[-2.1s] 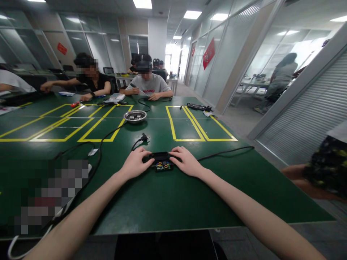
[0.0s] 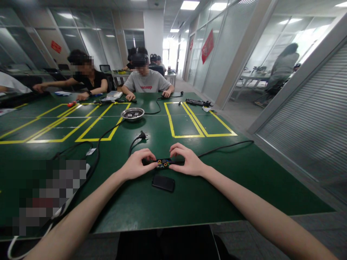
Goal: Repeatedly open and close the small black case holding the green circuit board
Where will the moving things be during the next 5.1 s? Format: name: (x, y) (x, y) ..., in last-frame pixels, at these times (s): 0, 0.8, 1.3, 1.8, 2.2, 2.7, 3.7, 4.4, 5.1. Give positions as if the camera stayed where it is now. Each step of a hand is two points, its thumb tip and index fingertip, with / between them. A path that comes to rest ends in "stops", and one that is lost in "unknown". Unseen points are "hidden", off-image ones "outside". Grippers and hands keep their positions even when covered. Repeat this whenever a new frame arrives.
black case lid: (163, 183) (164, 160) (162, 162) (163, 163) (162, 162) (161, 161) (162, 160) (212, 123) (217, 130)
black case base: (164, 167) (164, 165) (162, 167) (163, 168) (162, 167) (162, 165) (162, 165) (211, 126) (215, 134)
left hand: (158, 164)/(156, 164) (159, 168)/(160, 158) (155, 169)/(156, 162) (158, 171)/(159, 163) (162, 166)/(163, 157) (162, 157)/(159, 167) (163, 166)/(161, 160) (162, 168)/(165, 156) unknown
right hand: (168, 168)/(171, 161) (168, 165)/(163, 156) (164, 168)/(160, 160) (167, 170)/(163, 162) (165, 167)/(163, 160) (168, 163)/(159, 160) (166, 165)/(161, 156) (208, 126)/(210, 117) (214, 132)/(217, 128)

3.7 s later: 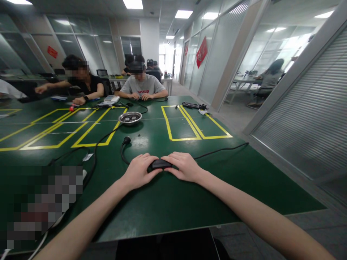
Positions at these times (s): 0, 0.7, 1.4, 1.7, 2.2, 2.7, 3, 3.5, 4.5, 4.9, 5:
black case lid: (160, 164) (208, 126) (213, 133) (215, 134) (218, 132) hidden hidden hidden hidden hidden hidden
black case base: (160, 168) (207, 129) (211, 136) (214, 137) (215, 139) (216, 137) (217, 136) (216, 137) (215, 138) stops
right hand: (164, 169)/(158, 159) (204, 129)/(206, 120) (211, 135)/(213, 130) (212, 137)/(217, 133) (223, 132)/(222, 136) (214, 135)/(220, 133) (213, 135)/(218, 133) (212, 135)/(217, 135) (212, 137)/(214, 133) (215, 137)/(219, 135) (214, 137)/(219, 136)

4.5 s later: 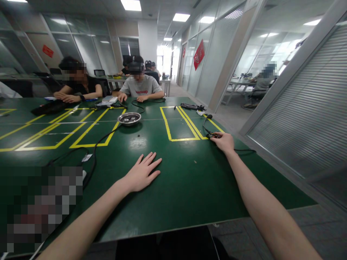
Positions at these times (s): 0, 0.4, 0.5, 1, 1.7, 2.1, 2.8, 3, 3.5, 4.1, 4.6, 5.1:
black case lid: hidden hidden hidden (183, 142) (170, 148) (160, 153) stops
black case base: (214, 138) (211, 137) (211, 137) (182, 149) (167, 169) stops
green circuit board with power cord: (216, 135) (219, 135) (219, 135) (186, 144) (168, 163) (166, 161) (163, 162) (162, 161) (160, 160) (161, 160) (162, 159) (163, 169)
left hand: (161, 172)/(162, 160) (160, 172)/(162, 160) (160, 172)/(163, 160) (160, 171)/(163, 156) (160, 175)/(163, 157) (158, 174)/(162, 155) (157, 164)/(159, 158) (156, 164)/(160, 158) (151, 160)/(155, 158) (152, 159)/(153, 160) (152, 159)/(153, 161) (153, 170)/(152, 172)
right hand: (210, 137)/(212, 134) (213, 137)/(217, 135) (213, 137)/(217, 136) (184, 149)/(185, 145) (176, 166)/(171, 157) (175, 160)/(178, 163) (171, 162)/(171, 162) (169, 166)/(165, 154) (167, 165)/(164, 154) (171, 158)/(171, 157) (173, 156)/(173, 158) (174, 165)/(172, 166)

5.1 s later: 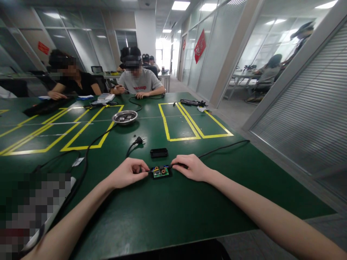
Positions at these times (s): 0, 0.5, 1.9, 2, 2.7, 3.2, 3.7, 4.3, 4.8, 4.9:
black case lid: (159, 152) (159, 152) (159, 154) (160, 154) (160, 161) (161, 163) (163, 164) (167, 167) stops
black case base: (162, 176) (162, 172) (161, 167) (161, 167) (161, 167) (162, 168) (163, 169) (168, 171) (166, 171) (165, 171)
green circuit board with power cord: (161, 172) (162, 169) (161, 163) (161, 163) hidden hidden hidden hidden hidden hidden
left hand: (149, 174)/(149, 175) (149, 169)/(153, 169) (152, 158)/(151, 155) (152, 158)/(151, 155) (147, 159)/(151, 162) (158, 166)/(156, 162) (160, 170)/(158, 165) (163, 172)/(167, 162) (164, 173)/(162, 166) (164, 173)/(161, 167)
right hand: (172, 167)/(171, 168) (174, 170)/(171, 169) (167, 156)/(168, 155) (168, 155)/(168, 155) (173, 158)/(169, 159) (167, 168)/(168, 161) (167, 170)/(167, 165) (168, 159)/(165, 160) (165, 174)/(164, 165) (164, 175)/(161, 165)

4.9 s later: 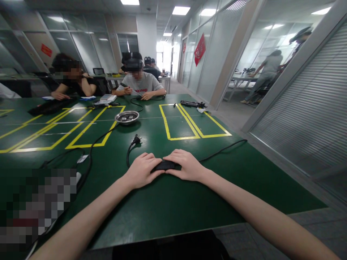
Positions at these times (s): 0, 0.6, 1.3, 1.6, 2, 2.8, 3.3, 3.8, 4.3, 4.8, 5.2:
black case lid: (165, 165) (163, 163) (165, 163) (164, 164) (161, 166) (208, 125) (219, 130) (215, 131) hidden hidden hidden
black case base: (165, 169) (164, 169) (165, 167) (164, 169) (162, 169) (206, 128) (218, 133) (211, 134) (212, 136) (211, 137) (195, 143)
green circuit board with power cord: hidden hidden hidden hidden hidden hidden hidden (217, 133) (217, 134) (219, 133) (202, 137)
left hand: (164, 170)/(162, 165) (162, 162)/(162, 163) (163, 169)/(162, 164) (164, 171)/(161, 165) (162, 170)/(161, 166) (160, 171)/(165, 163) stops
right hand: (165, 172)/(162, 163) (167, 170)/(162, 166) (165, 170)/(164, 163) (164, 172)/(160, 162) (165, 173)/(157, 164) (203, 129)/(206, 120) (214, 133)/(219, 127) (215, 132)/(217, 130) (215, 134)/(218, 133) (217, 134)/(218, 131) (199, 141)/(199, 134)

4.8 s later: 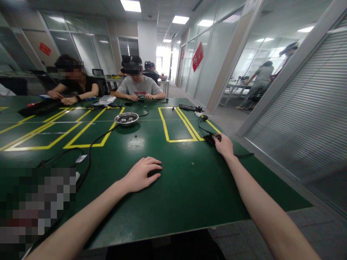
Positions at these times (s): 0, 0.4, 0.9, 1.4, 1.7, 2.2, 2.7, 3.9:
black case lid: hidden hidden (155, 173) (160, 158) stops
black case base: (209, 140) (193, 146) (168, 188) (166, 185) (163, 175) (162, 174) stops
green circuit board with power cord: (216, 137) (200, 140) (165, 174) (166, 172) (161, 165) (160, 163) (162, 171) (161, 169)
left hand: (160, 175)/(163, 172) (160, 175)/(165, 170) (164, 185)/(165, 167) (161, 178)/(163, 162) (159, 170)/(162, 159) (150, 165)/(152, 164) (151, 174)/(153, 175) (151, 168)/(152, 172)
right hand: (214, 138)/(216, 134) (197, 144)/(197, 138) (166, 181)/(157, 171) (174, 170)/(176, 171) (168, 164)/(171, 166) (168, 161)/(170, 163) (170, 172)/(170, 172) (171, 167)/(171, 171)

